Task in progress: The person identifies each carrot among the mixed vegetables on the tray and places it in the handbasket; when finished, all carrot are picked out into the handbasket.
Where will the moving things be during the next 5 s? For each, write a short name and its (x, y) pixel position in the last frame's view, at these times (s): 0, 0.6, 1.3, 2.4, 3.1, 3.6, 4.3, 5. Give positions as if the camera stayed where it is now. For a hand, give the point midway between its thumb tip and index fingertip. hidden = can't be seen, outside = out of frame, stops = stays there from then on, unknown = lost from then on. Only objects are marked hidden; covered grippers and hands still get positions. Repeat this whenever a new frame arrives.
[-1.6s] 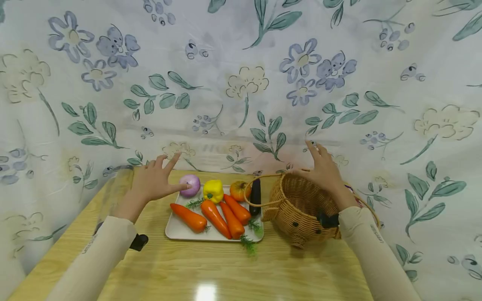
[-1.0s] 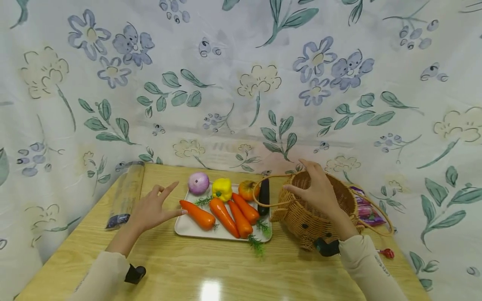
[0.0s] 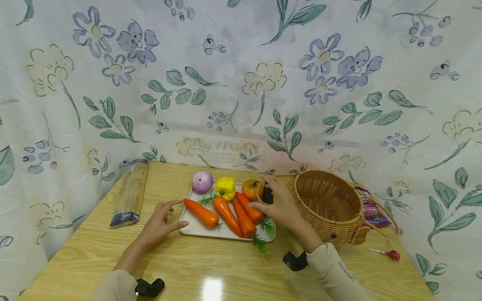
orange carrot: (203, 214) (203, 214) (198, 209) (200, 209) (224, 194) (243, 187) (282, 180) (315, 174)
right hand: (248, 190) (218, 203) (194, 210) (199, 213) (223, 196) (242, 189) (282, 183) (316, 177)

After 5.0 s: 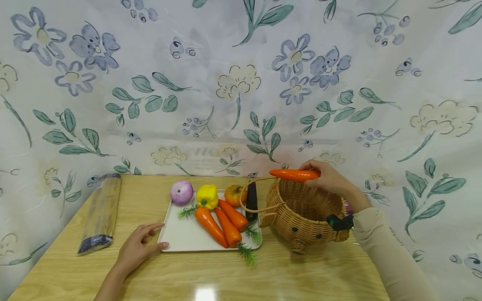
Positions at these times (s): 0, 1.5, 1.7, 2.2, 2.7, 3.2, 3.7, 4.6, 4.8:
orange carrot: (295, 175) (297, 188) (296, 190) (295, 194) (295, 197) (298, 204) stops
right hand: (297, 178) (298, 190) (298, 191) (296, 195) (296, 200) (300, 203) (297, 197) (250, 189) (231, 199)

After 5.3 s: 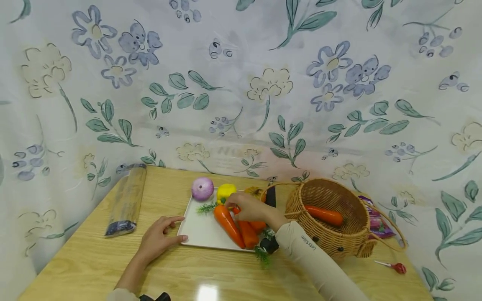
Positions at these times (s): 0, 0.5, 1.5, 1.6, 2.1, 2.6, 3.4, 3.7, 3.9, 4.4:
orange carrot with green leaves: (229, 225) (229, 225) (221, 229) (220, 229) (219, 228) (219, 226) (217, 219) (221, 219) (222, 219) (233, 210)
right hand: (224, 213) (219, 211) (209, 217) (208, 218) (202, 218) (204, 213) (217, 213) (220, 217) (223, 217) (236, 209)

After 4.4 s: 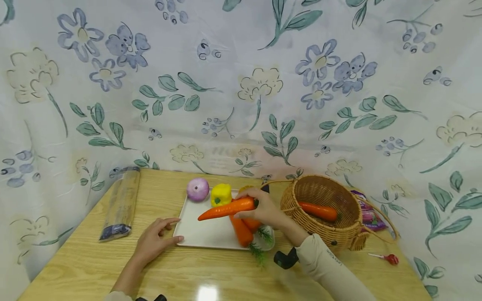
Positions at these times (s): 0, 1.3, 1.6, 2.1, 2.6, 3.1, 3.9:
orange carrot with green leaves: (227, 209) (288, 185) (300, 184) (316, 181) (327, 181) (330, 186) (319, 192)
right hand: (230, 208) (287, 186) (298, 186) (313, 182) (323, 181) (325, 186) (314, 193)

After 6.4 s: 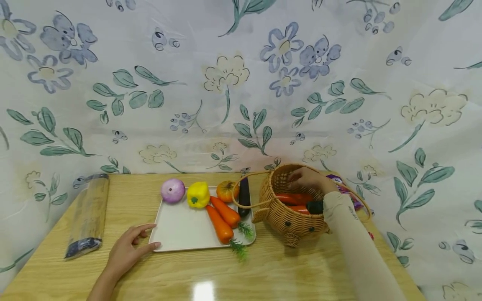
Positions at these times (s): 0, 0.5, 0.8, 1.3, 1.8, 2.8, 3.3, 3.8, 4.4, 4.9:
right hand: (284, 184) (282, 175) (273, 178) (250, 193) (218, 223) (214, 229) (214, 231) (214, 230) (219, 232) (220, 233)

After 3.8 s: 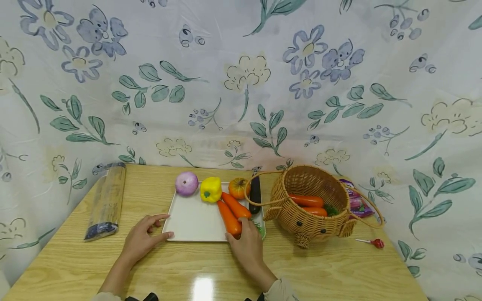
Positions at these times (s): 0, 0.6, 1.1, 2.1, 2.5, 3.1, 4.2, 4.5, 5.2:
orange carrot with green leaves: (230, 219) (232, 222) (231, 222) (234, 216) (241, 211) (256, 202) (301, 179) (310, 178) (315, 181)
right hand: (227, 225) (231, 227) (233, 228) (241, 221) (250, 215) (266, 206) (311, 184) (319, 183) (322, 182)

